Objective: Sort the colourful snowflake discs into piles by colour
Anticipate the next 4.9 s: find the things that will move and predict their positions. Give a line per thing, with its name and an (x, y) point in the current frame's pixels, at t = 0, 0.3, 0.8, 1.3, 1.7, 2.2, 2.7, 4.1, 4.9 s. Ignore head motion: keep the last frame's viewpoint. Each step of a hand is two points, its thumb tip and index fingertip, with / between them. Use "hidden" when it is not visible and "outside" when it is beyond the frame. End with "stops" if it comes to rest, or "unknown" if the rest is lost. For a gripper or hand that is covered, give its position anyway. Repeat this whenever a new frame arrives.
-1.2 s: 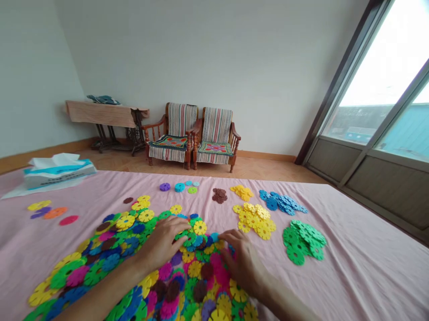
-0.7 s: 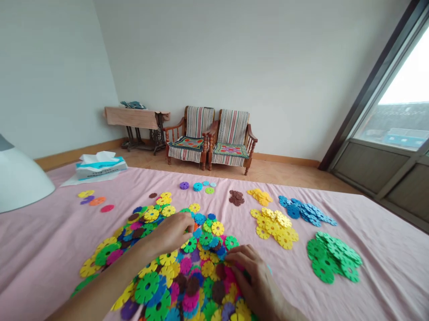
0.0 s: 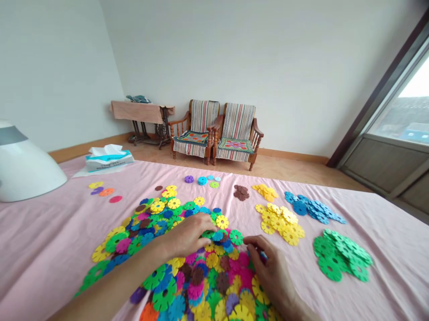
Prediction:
yellow snowflake disc: (222, 222) (222, 222) (222, 222) (222, 222) (222, 222) (222, 222) (222, 222) (285, 212) hidden
orange snowflake disc: hidden hidden hidden (197, 220) (198, 222) (204, 232) stops
left hand: (211, 243)/(220, 235) (202, 233)/(211, 236) (195, 219)/(202, 222) (197, 214)/(205, 213) (203, 222)/(211, 215) (200, 213)/(206, 211) (214, 245)/(220, 248) (196, 236)/(203, 234) (192, 230)/(198, 230)
right hand: (249, 245)/(243, 245) (248, 245)/(242, 245) (248, 246)/(242, 246) (248, 246)/(242, 246) (248, 246)/(240, 247) (247, 246)/(240, 245) (251, 245)/(244, 244) (290, 213)/(288, 210) (237, 240)/(233, 231)

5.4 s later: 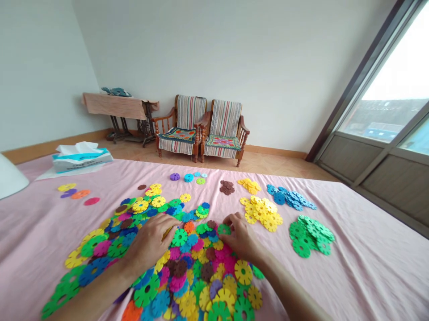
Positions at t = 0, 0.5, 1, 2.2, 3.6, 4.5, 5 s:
green snowflake disc: (225, 230) (286, 216) hidden hidden hidden hidden hidden
lime green snowflake disc: hidden hidden hidden hidden (200, 218) (209, 202) (201, 181)
right hand: (223, 235)/(225, 228) (285, 210)/(285, 213) unknown

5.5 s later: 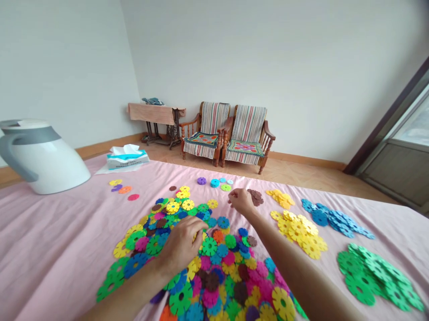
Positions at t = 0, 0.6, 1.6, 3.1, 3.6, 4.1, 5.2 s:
green snowflake disc: (209, 247) (209, 247) (209, 247) (206, 257) (279, 230) hidden hidden
green snowflake disc: (203, 209) (203, 212) (390, 256) hidden hidden hidden hidden
left hand: (201, 230)/(210, 231) (191, 223)/(200, 218) (206, 229)/(207, 230) (204, 228)/(207, 230) (205, 228)/(206, 229) (204, 228)/(205, 229) (203, 229)/(206, 232)
right hand: (228, 198)/(228, 198) (209, 223)/(201, 213) (398, 255)/(388, 252) (209, 267)/(208, 252) (286, 229)/(286, 231) (420, 264)/(417, 263) (243, 238)/(240, 234)

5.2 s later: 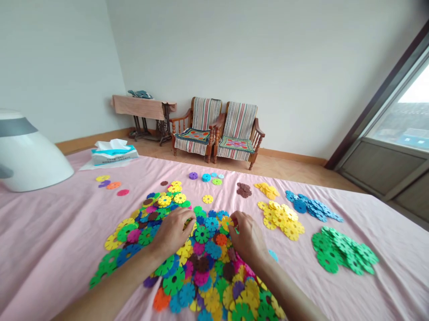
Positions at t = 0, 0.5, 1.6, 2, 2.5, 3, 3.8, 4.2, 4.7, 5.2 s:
green snowflake disc: (212, 224) (204, 233) hidden hidden hidden hidden hidden hidden hidden hidden
yellow snowflake disc: (227, 223) hidden (230, 224) (229, 225) (269, 211) hidden hidden hidden hidden hidden
brown snowflake disc: (242, 228) (242, 228) (242, 228) (242, 228) (242, 228) (242, 228) hidden hidden (248, 219) (251, 195)
left hand: (195, 220)/(197, 223) (195, 219)/(198, 221) (195, 218)/(196, 221) (194, 218)/(196, 221) (194, 218)/(195, 221) (193, 216)/(196, 217) (187, 209)/(191, 209) (190, 213)/(194, 213) stops
right hand: (232, 226)/(229, 223) (205, 238)/(204, 230) (307, 218)/(302, 215) (231, 229)/(226, 220) (268, 207)/(264, 210) (277, 207)/(274, 205) (220, 259)/(213, 239) (246, 225)/(241, 223) (249, 217)/(249, 218) (253, 199)/(250, 198)

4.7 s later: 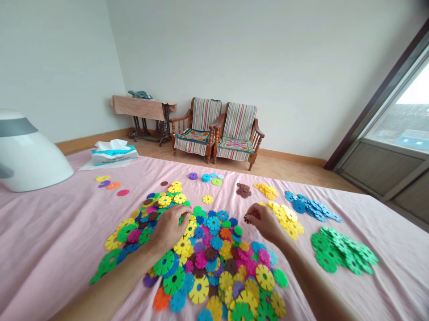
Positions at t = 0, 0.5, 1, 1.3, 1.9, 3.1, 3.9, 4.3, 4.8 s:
brown snowflake disc: (247, 219) (250, 196) (248, 195) (248, 195) hidden hidden hidden hidden hidden
brown snowflake disc: (235, 252) (235, 252) (235, 251) (235, 249) (244, 203) hidden hidden hidden hidden
brown snowflake disc: (211, 254) (211, 254) (211, 254) (211, 254) (211, 254) (210, 254) (237, 205) (249, 194) hidden
right hand: (249, 217)/(248, 218) (253, 199)/(249, 198) (244, 258)/(234, 254) (238, 254)/(232, 256) (247, 203)/(245, 203) (213, 254)/(211, 264) (239, 207)/(236, 211) (251, 196)/(247, 197) (241, 269)/(227, 269)

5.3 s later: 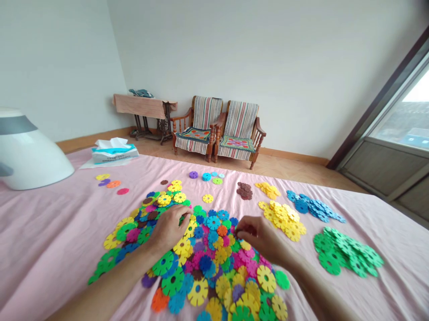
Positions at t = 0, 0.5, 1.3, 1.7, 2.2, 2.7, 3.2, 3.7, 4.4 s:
brown snowflake disc: (239, 232) (250, 195) hidden hidden hidden hidden hidden hidden hidden
blue snowflake disc: (223, 215) (223, 215) (228, 213) (230, 214) (253, 200) (302, 204) hidden hidden hidden
orange snowflake disc: (222, 231) (222, 231) (222, 231) (222, 231) (222, 231) (222, 231) (222, 231) (228, 224) (230, 224)
left hand: (190, 214)/(194, 215) (189, 214)/(194, 215) (191, 216)/(194, 218) (191, 215)/(194, 218) (192, 215)/(194, 216) (191, 215)/(194, 217) (194, 217)/(196, 220) (203, 226)/(209, 228) (199, 221)/(205, 219)
right hand: (242, 235)/(237, 236) (251, 199)/(247, 196) (228, 216)/(226, 213) (231, 217)/(231, 216) (260, 201)/(256, 200) (304, 205)/(304, 197) (245, 219)/(238, 217) (228, 261)/(217, 252) (235, 236)/(230, 233)

